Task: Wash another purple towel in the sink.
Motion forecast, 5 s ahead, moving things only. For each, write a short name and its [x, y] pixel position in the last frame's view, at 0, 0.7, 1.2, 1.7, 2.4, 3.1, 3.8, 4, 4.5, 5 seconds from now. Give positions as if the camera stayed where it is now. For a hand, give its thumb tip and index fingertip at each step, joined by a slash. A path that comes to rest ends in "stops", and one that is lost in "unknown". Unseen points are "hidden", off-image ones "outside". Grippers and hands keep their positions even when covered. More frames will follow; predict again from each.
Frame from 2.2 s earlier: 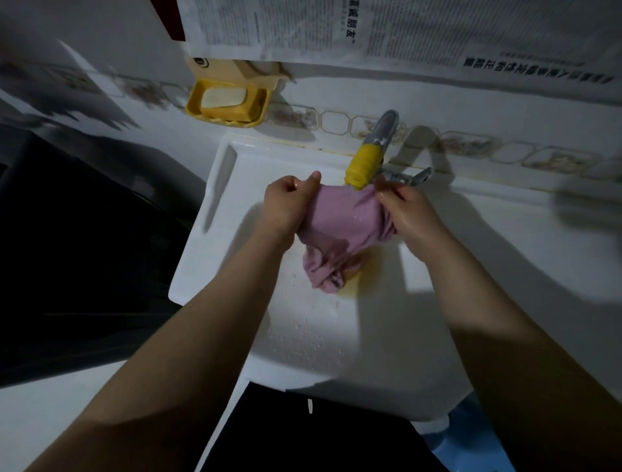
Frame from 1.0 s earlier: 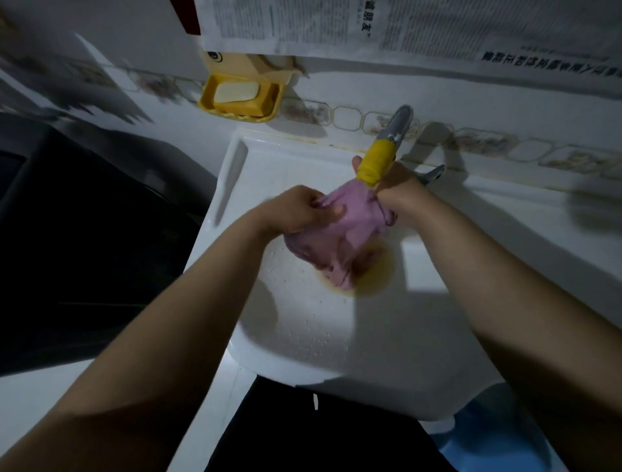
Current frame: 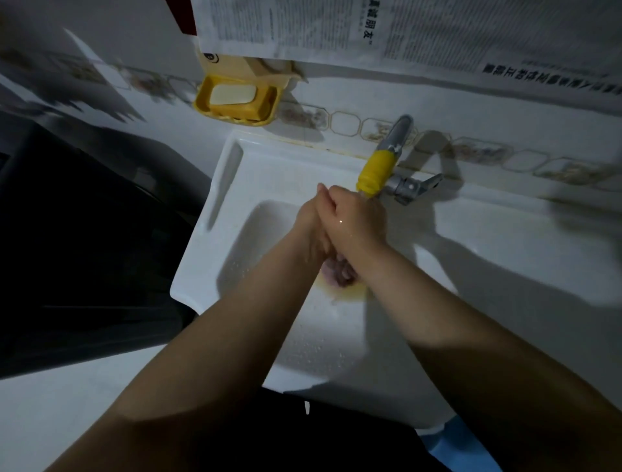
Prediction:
purple towel: [339, 269] [335, 236] [343, 269] [357, 239] [344, 225] [355, 249] [323, 226] [310, 232] [310, 261] [312, 261]
left hand: [327, 190]/[346, 203] [325, 194]/[337, 216] [339, 194]/[355, 213] [361, 200]/[374, 218] [307, 174]/[320, 187] [350, 204]/[362, 216] [321, 176]/[332, 191] [291, 184]/[308, 199] [285, 209]/[298, 223] [291, 218]/[305, 235]
right hand: [322, 182]/[331, 204] [350, 194]/[360, 205] [331, 183]/[335, 211] [368, 182]/[365, 201] [376, 207]/[373, 219] [357, 179]/[359, 199] [342, 242]/[333, 257] [321, 294]/[333, 275] [329, 289]/[347, 265] [334, 279]/[340, 276]

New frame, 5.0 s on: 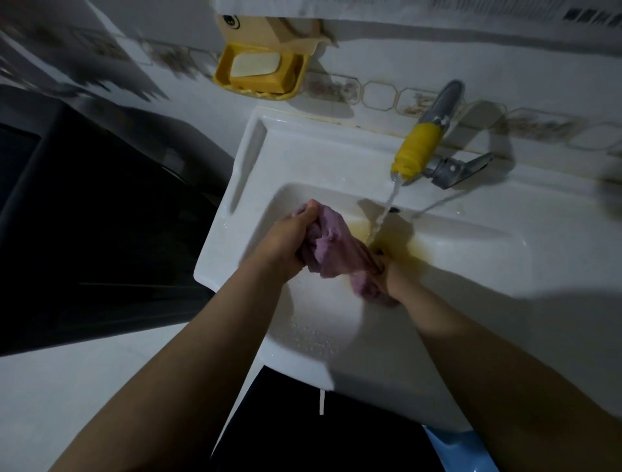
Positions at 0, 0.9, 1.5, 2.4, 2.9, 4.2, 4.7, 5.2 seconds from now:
purple towel: [336, 249] [374, 258] [370, 222] [375, 203] [364, 215] [347, 210] [354, 209] [347, 202]
left hand: [315, 203]/[330, 221] [371, 189]/[378, 194] [368, 153]/[368, 167] [335, 180]/[323, 179] [355, 174]/[368, 180] [336, 182]/[353, 197] [331, 196]/[353, 192] [348, 210]/[356, 222]
right hand: [359, 268]/[366, 265] [384, 191]/[366, 211] [395, 250]/[387, 230] [417, 212]/[409, 209] [354, 176]/[360, 194] [363, 219]/[367, 227] [396, 186]/[386, 199] [343, 178]/[341, 188]

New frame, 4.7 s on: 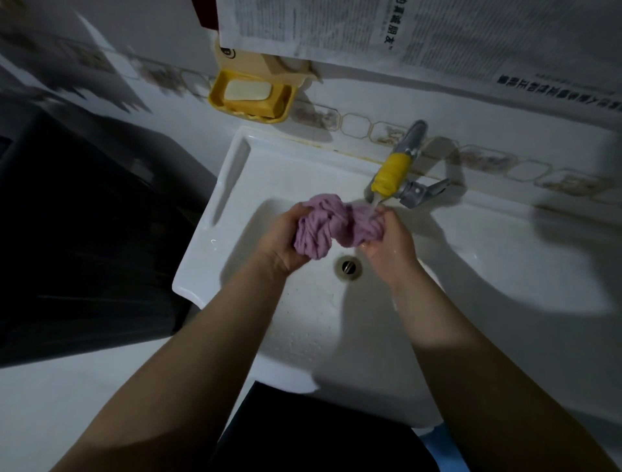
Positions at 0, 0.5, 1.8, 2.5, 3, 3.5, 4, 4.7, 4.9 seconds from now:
purple towel: [335, 223] [330, 216] [333, 214] [359, 242] [337, 223] [341, 217] [357, 235] [341, 224] [333, 215]
left hand: [315, 211]/[335, 208] [330, 223]/[338, 235] [308, 224]/[318, 215] [360, 210]/[363, 225] [313, 187]/[326, 214] [321, 200]/[333, 204] [351, 196]/[367, 217] [331, 215]/[336, 230] [305, 200]/[317, 201]
right hand: [372, 204]/[364, 215] [328, 194]/[327, 203] [380, 204]/[380, 197] [361, 189]/[362, 209] [370, 208]/[367, 212] [333, 199]/[339, 211] [351, 169]/[355, 198] [429, 205]/[409, 209] [374, 212]/[370, 206]

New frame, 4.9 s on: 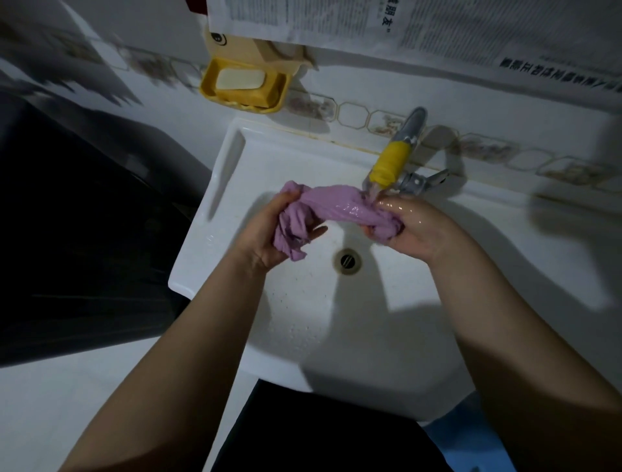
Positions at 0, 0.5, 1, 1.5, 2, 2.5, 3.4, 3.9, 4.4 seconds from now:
purple towel: [330, 207] [332, 222] [335, 200] [328, 236] [348, 233] [378, 249] [333, 289] [343, 254] [345, 241]
left hand: [301, 193]/[314, 194] [278, 184]/[299, 191] [333, 182]/[335, 193] [294, 201]/[289, 224] [354, 222]/[353, 200] [367, 266]/[381, 246] [368, 264]/[371, 257] [344, 224]/[348, 196] [321, 178]/[324, 176]
right hand: [372, 204]/[368, 198] [375, 185]/[367, 195] [342, 178]/[339, 215] [359, 211]/[351, 226] [366, 194]/[332, 202] [324, 303]/[336, 256] [314, 286]/[317, 280] [338, 284]/[346, 302] [348, 288]/[354, 290]

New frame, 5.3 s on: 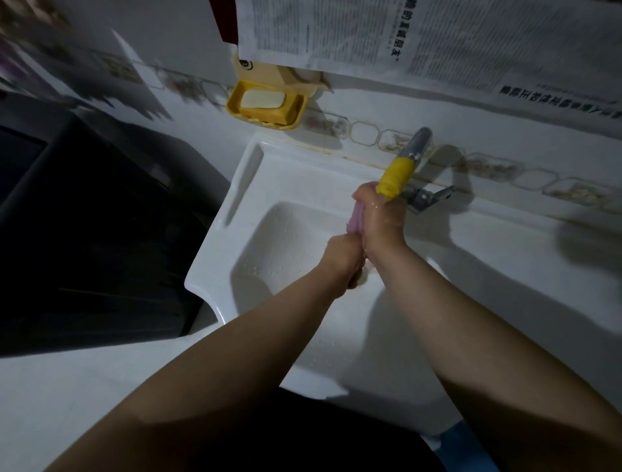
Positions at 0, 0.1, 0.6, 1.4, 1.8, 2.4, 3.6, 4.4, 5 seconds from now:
purple towel: [357, 222] [361, 224] [346, 221] [362, 210] [356, 209] [388, 237] [325, 251] [277, 244] [310, 271]
left hand: [355, 244]/[363, 255] [352, 238]/[360, 252] [290, 177]/[287, 166] [365, 234]/[369, 243] [342, 202]/[357, 210] [376, 222]/[375, 247] [322, 301]/[338, 285] [257, 222]/[315, 239] [301, 303]/[301, 273]
right hand: [354, 190]/[356, 202] [361, 193]/[360, 196] [370, 238]/[371, 239] [356, 180]/[361, 200] [355, 204]/[351, 190] [417, 208]/[397, 215] [316, 245]/[317, 240] [288, 269]/[269, 258] [329, 268]/[329, 245]

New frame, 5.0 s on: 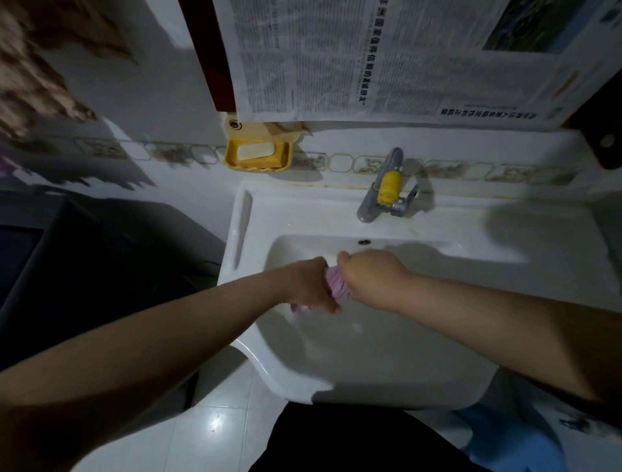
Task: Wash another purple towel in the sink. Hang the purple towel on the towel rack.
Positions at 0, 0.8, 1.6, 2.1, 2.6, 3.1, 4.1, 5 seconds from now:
purple towel: [334, 283] [355, 253] [361, 283] [363, 248] [356, 251] [361, 276] [388, 270] [354, 271]
left hand: [337, 312]/[326, 288] [347, 258]/[330, 244] [369, 311]/[366, 292] [361, 241]/[374, 226] [352, 250]/[330, 264] [375, 261]/[385, 293] [402, 268]/[398, 241] [343, 279]/[325, 264]
right hand: [351, 276]/[343, 258] [354, 248]/[339, 262] [372, 275]/[360, 261] [348, 272]/[376, 268] [351, 270]/[340, 257] [369, 240]/[367, 237] [370, 295]/[390, 289] [360, 261]/[351, 251]

